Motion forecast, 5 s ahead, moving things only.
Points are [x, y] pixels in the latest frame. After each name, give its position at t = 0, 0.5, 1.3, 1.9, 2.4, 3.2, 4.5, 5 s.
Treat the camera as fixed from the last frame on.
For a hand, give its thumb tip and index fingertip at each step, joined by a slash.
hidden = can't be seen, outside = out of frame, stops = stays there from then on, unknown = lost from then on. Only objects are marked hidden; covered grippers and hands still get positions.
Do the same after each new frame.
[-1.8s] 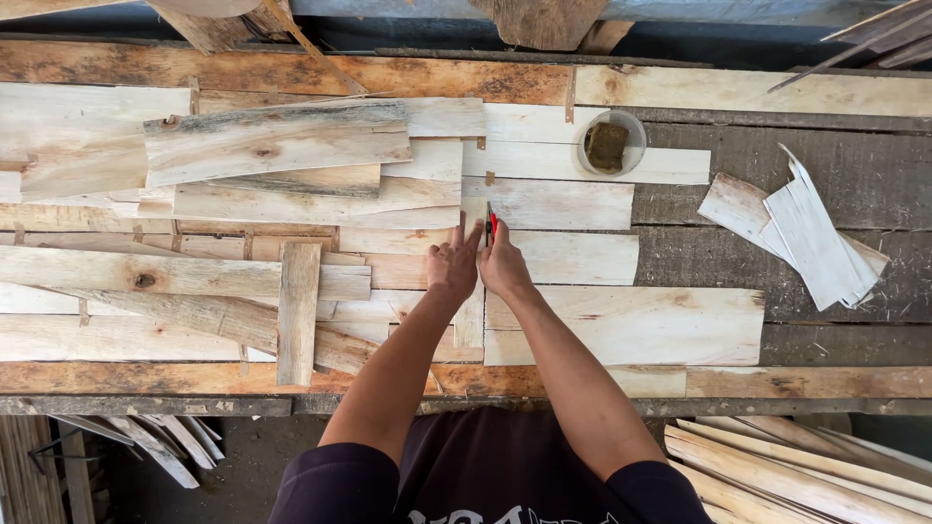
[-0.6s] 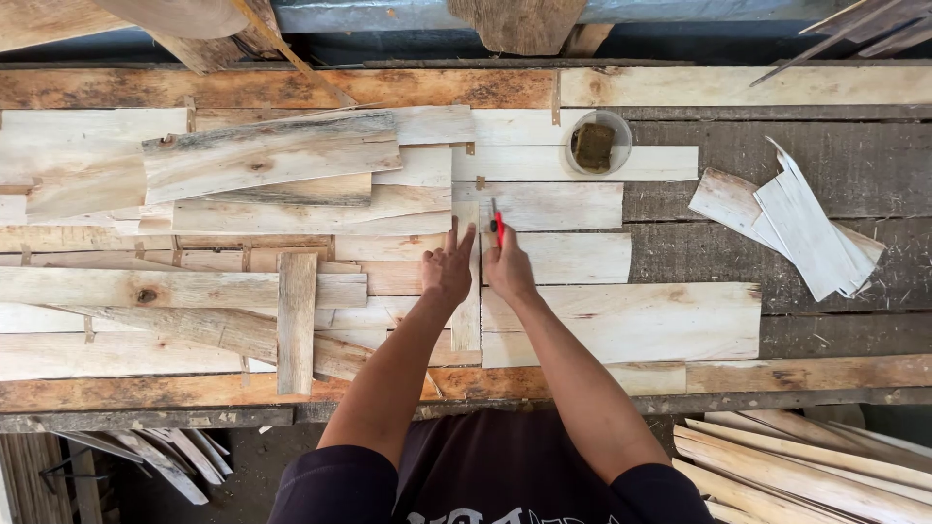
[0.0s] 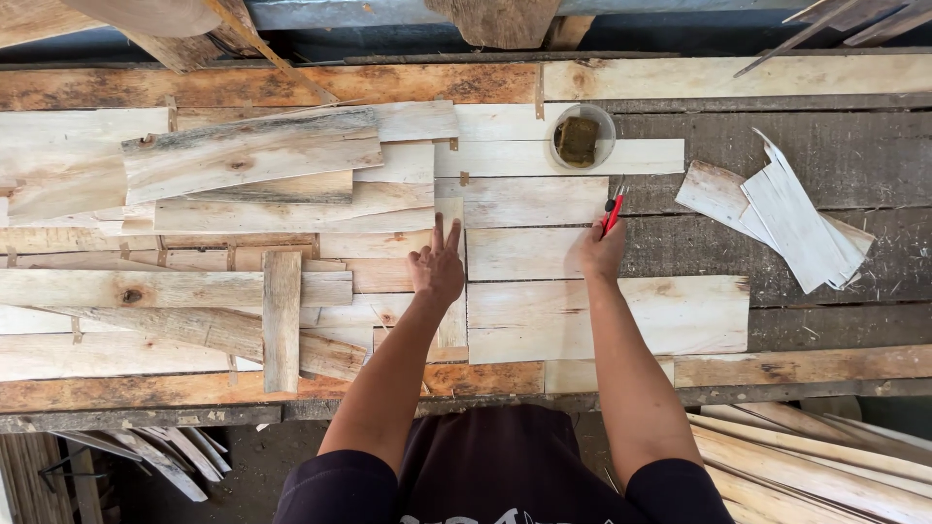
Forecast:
red utility knife: [613, 213] [632, 206] [628, 200] [631, 200] [634, 199] [632, 202] [619, 210] [622, 214]
narrow white veneer strip: [534, 214] [534, 214] [534, 214] [541, 212] [543, 210] [539, 215] [540, 230] [541, 231]
left hand: [453, 263]/[455, 218] [464, 257]/[459, 219] [464, 255]/[454, 220] [514, 228]/[514, 200] [514, 223]/[515, 201] [510, 229]/[513, 219] [516, 249]/[528, 231] [517, 250]/[530, 231]
right hand: [600, 220]/[606, 216] [610, 212]/[616, 211] [602, 207]/[611, 206] [605, 208]/[614, 207] [613, 201]/[616, 207] [606, 210]/[615, 209] [613, 215]/[615, 211] [617, 220]/[621, 214]

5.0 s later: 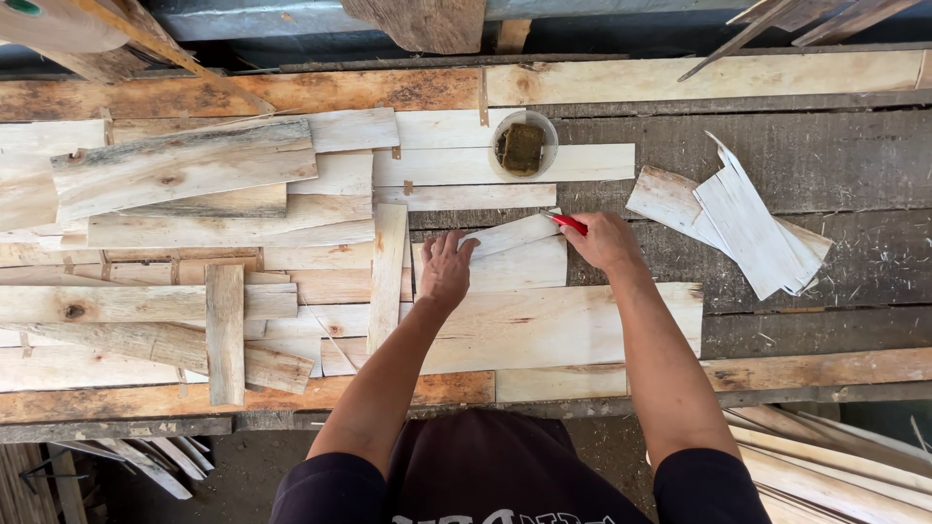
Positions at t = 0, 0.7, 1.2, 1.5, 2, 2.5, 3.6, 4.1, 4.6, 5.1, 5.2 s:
red utility knife: [569, 223] [585, 233] [582, 256] [578, 261] [582, 262] [579, 263] [578, 265] [575, 266] [583, 266] stops
narrow white veneer strip: [488, 240] [503, 290] [496, 321] stops
left hand: [461, 260]/[475, 240] [453, 296]/[478, 279] [422, 310]/[415, 291] [397, 312]/[393, 288] [422, 311]/[416, 283] [423, 310]/[414, 280] [412, 296]/[416, 275] [412, 298]/[417, 277] [406, 301]/[416, 277] stops
right hand: [562, 229]/[569, 222] [577, 238]/[589, 240] [576, 264]/[580, 265] [571, 270]/[576, 264] stops

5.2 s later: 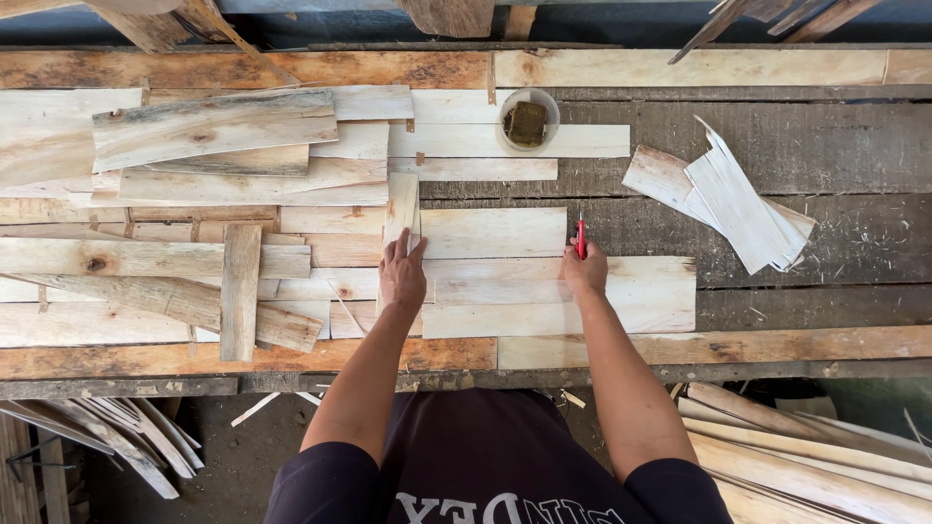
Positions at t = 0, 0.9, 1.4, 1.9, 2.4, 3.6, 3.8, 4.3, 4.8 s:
red utility knife: [580, 239] [584, 249] [543, 265] [528, 285] [570, 251] [574, 190] stops
yellowish veneer strip: [399, 242] [396, 244] [416, 256] [426, 257] [485, 240] [493, 197] stops
left hand: [414, 265]/[424, 240] [408, 276]/[377, 255] [416, 277]/[417, 277] [449, 270]/[442, 277] [480, 272]/[473, 267] [475, 259]/[459, 202] stops
right hand: [568, 245]/[570, 240] [572, 256]/[574, 249] [524, 265]/[525, 274] [510, 291]/[508, 290] [550, 264]/[552, 260] [560, 202]/[566, 200] stops

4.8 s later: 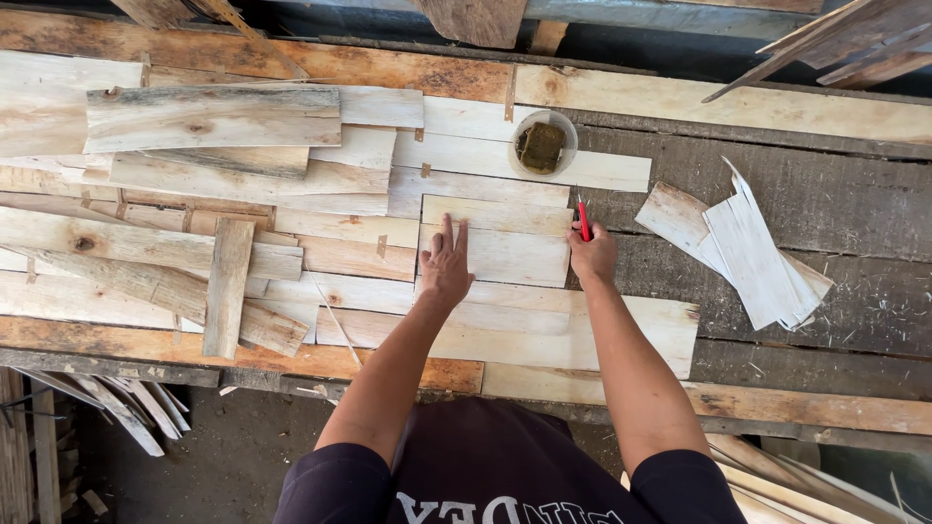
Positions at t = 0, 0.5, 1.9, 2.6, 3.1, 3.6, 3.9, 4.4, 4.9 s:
red utility knife: [582, 221] [581, 223] [587, 191] [580, 180] [583, 181] [603, 200] [591, 209] [594, 212] [578, 248]
left hand: [473, 280]/[460, 220] [472, 280]/[460, 220] [473, 278]/[467, 211] [463, 253]/[475, 204] [472, 275]/[477, 205] [473, 277]/[478, 204] [472, 276]/[477, 203] [470, 278]/[476, 206] [464, 283]/[479, 242]
right hand: [568, 232]/[576, 228] [567, 232]/[572, 227] [566, 201]/[575, 200] [565, 188]/[568, 191] [563, 191]/[575, 195] [583, 205]/[588, 205] [571, 216]/[579, 214] [578, 220]/[577, 216] [565, 255]/[575, 253]

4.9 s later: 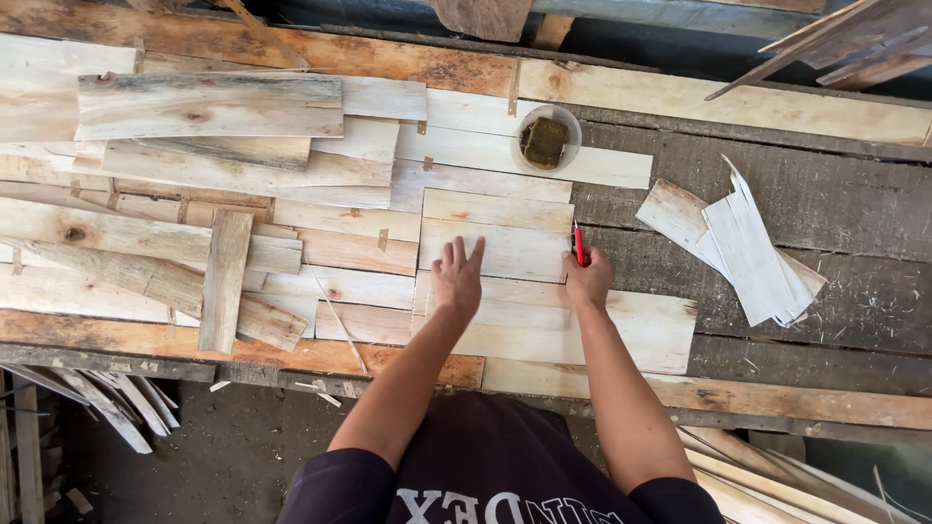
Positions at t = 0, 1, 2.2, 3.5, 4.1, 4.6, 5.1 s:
red utility knife: [578, 245] [592, 250] [594, 274] [586, 265] stops
left hand: [465, 278]/[480, 237] [480, 273]/[480, 249] [483, 285]/[483, 293] [457, 304]/[450, 275] stops
right hand: [565, 251]/[575, 250] [572, 256]/[576, 254] [572, 275]/[576, 272] [575, 271]/[568, 270] stops

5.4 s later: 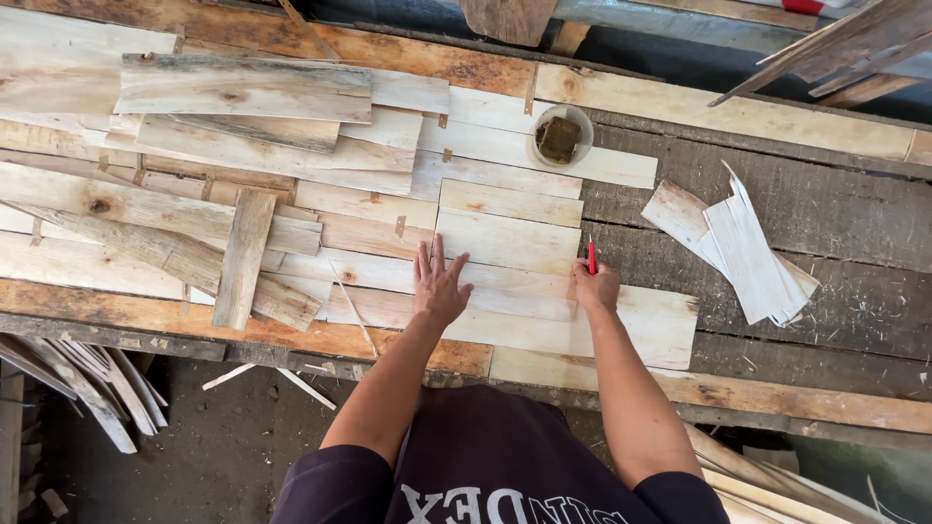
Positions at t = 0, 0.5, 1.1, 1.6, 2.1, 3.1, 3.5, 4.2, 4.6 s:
red utility knife: [591, 258] [591, 257] [594, 257] [595, 256] [589, 259] [598, 286] [600, 291] [604, 289] [609, 286]
left hand: [469, 286]/[466, 252] [468, 285]/[465, 251] [470, 284]/[466, 249] [472, 283]/[467, 249] [470, 286]/[466, 251] [469, 285]/[465, 253] [478, 298]/[475, 271] [494, 325]/[488, 304] [466, 328]/[464, 313]
right hand: [575, 262]/[576, 263] [575, 261]/[575, 262] [582, 261]/[578, 259] [583, 260]/[580, 259] [583, 266]/[593, 257] [601, 288]/[613, 285] [604, 295]/[616, 288] [601, 298]/[615, 291] [586, 302]/[601, 290]

